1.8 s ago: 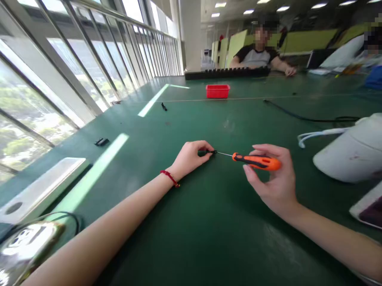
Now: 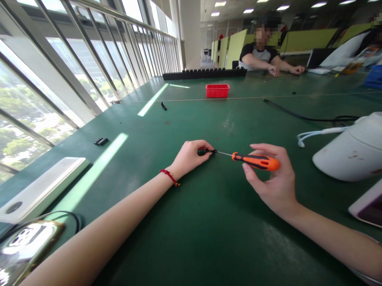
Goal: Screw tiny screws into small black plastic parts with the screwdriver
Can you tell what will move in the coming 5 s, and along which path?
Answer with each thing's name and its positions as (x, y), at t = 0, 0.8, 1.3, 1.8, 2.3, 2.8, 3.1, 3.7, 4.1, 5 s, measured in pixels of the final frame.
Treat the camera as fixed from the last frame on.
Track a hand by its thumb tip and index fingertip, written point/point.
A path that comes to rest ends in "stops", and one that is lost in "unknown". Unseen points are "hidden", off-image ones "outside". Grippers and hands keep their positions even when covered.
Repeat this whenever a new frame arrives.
orange and black screwdriver: (254, 160) (256, 166) (256, 170) (256, 169) (253, 173) (237, 154) (223, 148) (224, 150) (226, 148) (232, 143)
right hand: (243, 167)/(251, 151) (244, 167)/(252, 148) (239, 168)/(245, 157) (240, 167)/(245, 159) (238, 172)/(238, 155) (226, 156)/(226, 153) (215, 154)/(214, 148) (215, 154)/(215, 150) (217, 150)/(214, 149) (224, 144)/(221, 143)

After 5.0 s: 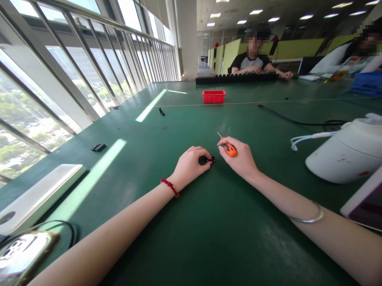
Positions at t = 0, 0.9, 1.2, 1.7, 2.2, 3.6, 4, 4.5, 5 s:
orange and black screwdriver: (229, 148) (225, 151) (224, 151) (223, 152) (223, 153) (222, 154) (221, 156) (224, 150) (229, 154)
small black plastic part: (207, 160) (127, 144) (123, 146) (124, 145) (125, 145) (204, 157) (203, 157) (195, 149) (193, 150)
left hand: (210, 163)/(211, 163) (130, 146)/(126, 146) (124, 142)/(120, 143) (126, 145)/(121, 145) (126, 145)/(121, 146) (206, 160)/(209, 159) (206, 160)/(208, 159) (197, 151)/(199, 149) (195, 152)/(197, 150)
right hand: (220, 149)/(218, 149) (218, 153)/(215, 152) (218, 154)/(215, 153) (217, 154)/(214, 154) (216, 155)/(214, 155) (214, 156)/(212, 155) (213, 158)/(211, 158) (217, 154)/(214, 146) (218, 151)/(221, 155)

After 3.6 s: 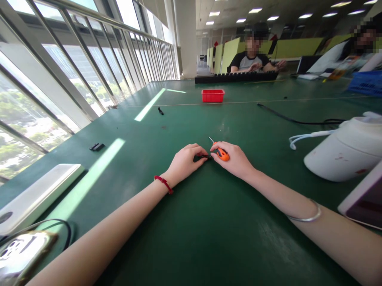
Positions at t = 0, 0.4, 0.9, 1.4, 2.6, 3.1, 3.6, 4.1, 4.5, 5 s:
orange and black screwdriver: (221, 153) (220, 155) (223, 149) (228, 152) (229, 159) (230, 158) (230, 157) (229, 147) (227, 151) (231, 161)
small black plastic part: (204, 156) (202, 156) (194, 148) (192, 149) (195, 152) stops
left hand: (206, 159)/(208, 158) (205, 159)/(207, 158) (196, 150)/(199, 148) (194, 151)/(197, 149) (195, 154)/(201, 152) (196, 155)/(202, 153) stops
right hand: (213, 155)/(212, 154) (212, 157)/(210, 157) (217, 153)/(213, 145) (217, 150)/(220, 154) (214, 153)/(222, 146) (214, 153)/(221, 152) (215, 154)/(222, 149) (218, 153)/(228, 139) (217, 155)/(225, 140) (215, 155)/(221, 145)

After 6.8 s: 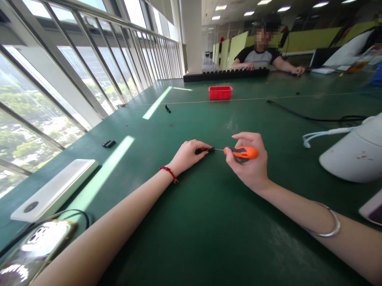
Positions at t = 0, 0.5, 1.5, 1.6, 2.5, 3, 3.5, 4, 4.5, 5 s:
orange and black screwdriver: (240, 152) (244, 153) (241, 160) (240, 150) (246, 157) (234, 123) (234, 118) (238, 120) stops
small black plastic part: (207, 150) (207, 150) (207, 151) (207, 150) (207, 150) (212, 152) (219, 152) stops
left hand: (207, 152)/(213, 150) (207, 152)/(213, 150) (207, 152)/(213, 150) (207, 152)/(213, 150) (207, 152)/(213, 150) (212, 153)/(217, 153) (218, 155)/(219, 154) stops
right hand: (227, 151)/(233, 140) (227, 152)/(236, 139) (225, 151)/(229, 146) (228, 152)/(235, 138) (228, 152)/(237, 141) (229, 102)/(233, 126) (227, 106)/(237, 114) (228, 103)/(236, 114) (229, 108)/(233, 111) (229, 110)/(236, 114)

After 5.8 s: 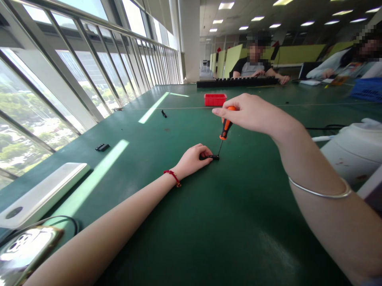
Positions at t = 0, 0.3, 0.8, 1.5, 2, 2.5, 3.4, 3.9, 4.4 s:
orange and black screwdriver: (226, 127) (227, 127) (226, 128) (220, 127) (221, 128) (220, 130) stops
right hand: (215, 115)/(228, 123) (219, 120)/(226, 122) (215, 122)/(227, 125) (214, 120)/(218, 124) (216, 122)/(219, 125) (213, 123)/(219, 125) (211, 129)/(215, 132) stops

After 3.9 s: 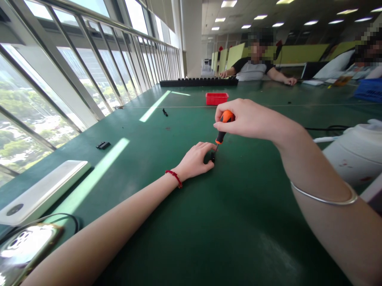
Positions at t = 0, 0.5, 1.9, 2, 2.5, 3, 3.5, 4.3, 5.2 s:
left hand: (211, 162)/(218, 154) (216, 163)/(213, 159) stops
right hand: (217, 128)/(221, 129) (216, 128)/(220, 129) (218, 129)/(217, 122) (214, 127)/(219, 124) (214, 119)/(222, 124) (215, 122)/(221, 121) (213, 121)/(222, 125) (216, 121)/(223, 125) (215, 129)/(219, 125)

